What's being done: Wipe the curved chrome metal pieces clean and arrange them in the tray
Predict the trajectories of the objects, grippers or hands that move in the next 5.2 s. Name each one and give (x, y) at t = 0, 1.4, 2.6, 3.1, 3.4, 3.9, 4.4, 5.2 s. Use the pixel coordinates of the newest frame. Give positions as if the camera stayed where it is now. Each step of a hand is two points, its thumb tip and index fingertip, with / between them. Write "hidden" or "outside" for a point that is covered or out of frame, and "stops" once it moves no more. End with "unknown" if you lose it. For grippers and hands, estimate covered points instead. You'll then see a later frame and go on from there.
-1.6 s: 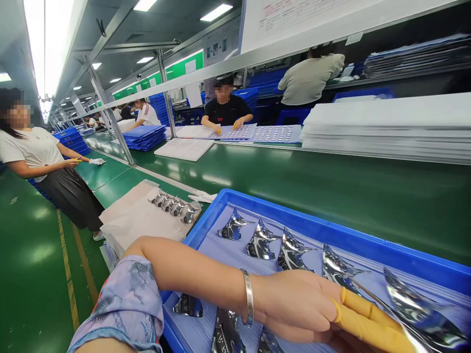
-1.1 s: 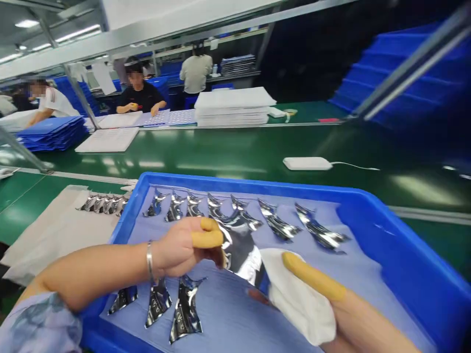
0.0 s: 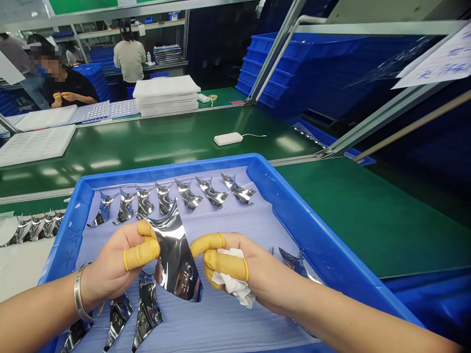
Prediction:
curved chrome piece with lettering: (177, 257) (179, 269) (159, 233) (160, 242) (161, 236) (168, 236) (174, 238) (175, 244)
white wiping cloth: (235, 280) (226, 228) (199, 275) (211, 242) (204, 240) (197, 258) (203, 275) (209, 292)
left hand: (165, 248)/(166, 257) (167, 255)/(159, 263) (149, 223)/(153, 225) (145, 236)/(146, 242) (148, 232)/(146, 238) (169, 242)/(172, 249) (174, 253)/(180, 256) (166, 230)/(168, 236)
right hand: (201, 259)/(191, 260) (230, 230)/(220, 207) (218, 275)/(195, 284) (218, 206)/(211, 209) (221, 200)/(217, 218) (192, 271)/(194, 235) (186, 280)/(193, 288) (206, 290)/(206, 302)

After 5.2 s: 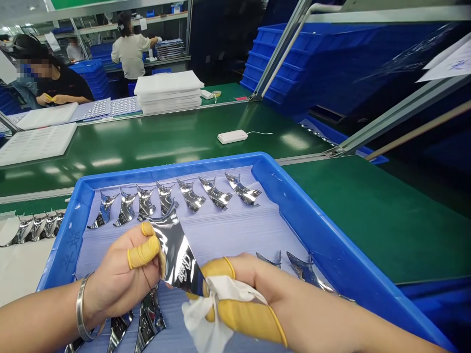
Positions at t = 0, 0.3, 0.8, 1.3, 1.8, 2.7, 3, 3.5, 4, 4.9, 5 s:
curved chrome piece with lettering: (177, 255) (182, 265) (185, 261) (179, 278) (183, 281) (178, 276) (181, 288) (194, 301) outside (240, 274) (242, 269)
white wiping cloth: (215, 312) (230, 321) (233, 319) (226, 297) (219, 298) (209, 278) (241, 314) (242, 333) (304, 328) hidden hidden
left hand: (167, 240)/(169, 245) (177, 242)/(176, 251) (178, 241)/(182, 253) (169, 291)/(170, 295) (174, 306)/(182, 315) (164, 279)/(171, 282) (165, 294)/(177, 301) (173, 294)/(175, 297) (185, 292)/(195, 279) (174, 272)/(180, 269) (173, 269)/(178, 266)
right hand: (211, 312)/(211, 321) (224, 337)/(220, 347) (230, 338)/(225, 337) (201, 296)/(205, 324) (198, 297)/(191, 316) (205, 277)/(215, 307) (200, 266)/(189, 259) (214, 323)/(206, 317) (259, 317)/(269, 327) (257, 311)/(253, 307) (255, 307)/(252, 304)

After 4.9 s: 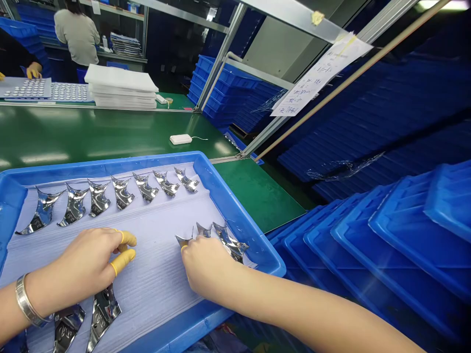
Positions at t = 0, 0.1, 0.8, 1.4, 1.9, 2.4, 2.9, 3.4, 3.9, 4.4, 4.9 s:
curved chrome piece with lettering: (184, 242) (185, 238) (186, 257) stops
curved chrome piece with lettering: (104, 314) (104, 314) (104, 314) (99, 307) (130, 240) (126, 249) (128, 255) (136, 252) (141, 242) stops
white wiping cloth: hidden hidden (206, 219) (180, 228) (170, 227) (165, 254) (163, 259) (171, 264) (176, 256) stops
left hand: (131, 250)/(136, 248) (130, 249)/(134, 247) (116, 258)/(112, 257) (121, 254)/(117, 261) (124, 224)/(123, 225) (118, 212)/(118, 220) (121, 216)/(121, 225) (120, 218)/(130, 222) (126, 225)/(135, 231) (131, 235)/(136, 242) (132, 237)/(138, 241)
right hand: (195, 265)/(192, 264) (193, 263)/(192, 262) (204, 208)/(181, 208) (174, 228)/(159, 237) (153, 236)/(151, 240) (140, 269)/(146, 270) (136, 279)/(158, 279) (148, 275)/(161, 283) (154, 250)/(167, 261) (157, 241)/(164, 252) (154, 234)/(158, 244)

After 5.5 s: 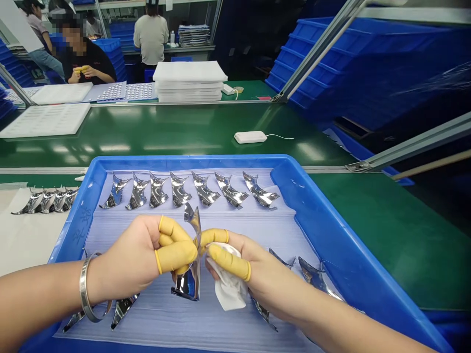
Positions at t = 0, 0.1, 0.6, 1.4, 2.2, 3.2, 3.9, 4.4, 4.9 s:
curved chrome piece with lettering: (189, 257) (189, 256) (199, 241) (206, 243) (198, 236) (202, 241) (204, 246) (200, 250) (201, 255)
white wiping cloth: (228, 278) (225, 267) (226, 272) (251, 262) (216, 275) (274, 268) (269, 295) (260, 290) (254, 287)
left hand: (199, 252)/(187, 263) (198, 252)/(187, 261) (204, 253)/(195, 257) (197, 239)/(194, 233) (215, 254)/(209, 270) (194, 236)/(197, 241) (208, 245)/(211, 255) (205, 251)/(202, 267) (199, 252)/(209, 278)
right hand: (207, 244)/(199, 251) (220, 229)/(200, 235) (242, 276)/(237, 270) (238, 245)/(230, 224) (228, 285)/(212, 278) (247, 255)/(237, 238) (233, 284)/(221, 288) (217, 274)/(209, 281) (215, 275)/(206, 274)

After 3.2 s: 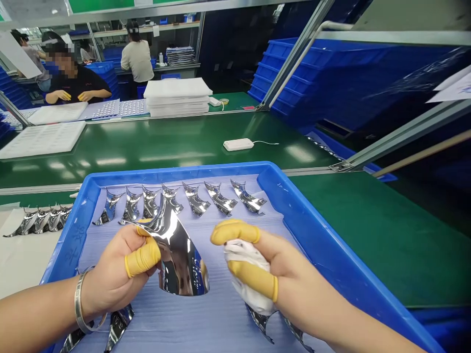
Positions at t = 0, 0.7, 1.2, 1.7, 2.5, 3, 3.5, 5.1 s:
curved chrome piece with lettering: (178, 253) (183, 258) (181, 261) (182, 267) (186, 274) (180, 264) (171, 243) (174, 249)
white wiping cloth: (249, 275) (244, 301) (239, 297) (234, 295) (234, 237) (199, 287) (199, 319) (218, 313)
left hand: (169, 248)/(175, 253) (181, 256)/(186, 265) (177, 262)/(176, 278) (173, 263)/(184, 288) (177, 267)/(183, 276) (189, 262)/(176, 273) (163, 235)/(159, 249) (165, 241)/(160, 255)
right hand: (225, 264)/(217, 247) (209, 293)/(204, 299) (200, 285)/(194, 292) (198, 285)/(192, 286) (242, 245)/(243, 229) (221, 288)/(193, 293) (228, 320)/(199, 329) (271, 320)/(241, 317)

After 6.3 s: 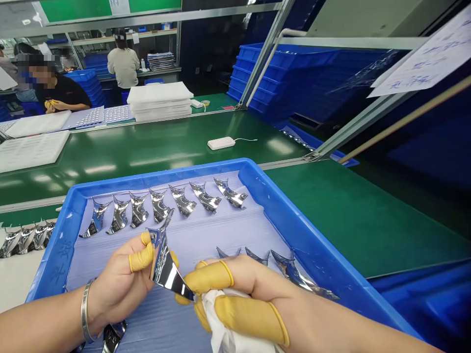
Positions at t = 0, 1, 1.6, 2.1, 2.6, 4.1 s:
curved chrome piece with lettering: (166, 263) (156, 273) (164, 271) (165, 272) (168, 279) (47, 199)
white wiping cloth: (230, 326) (212, 306) (208, 289) (206, 288) (204, 287) hidden
left hand: (165, 248)/(168, 257) (155, 301)/(165, 294) (155, 301)/(149, 310) (157, 301)/(150, 311) (153, 302)/(154, 318) (46, 199)/(49, 203)
right hand: (212, 310)/(185, 307) (192, 275)/(183, 295) (181, 280)/(175, 290) (178, 286)/(176, 294) (180, 286)/(177, 296) unknown

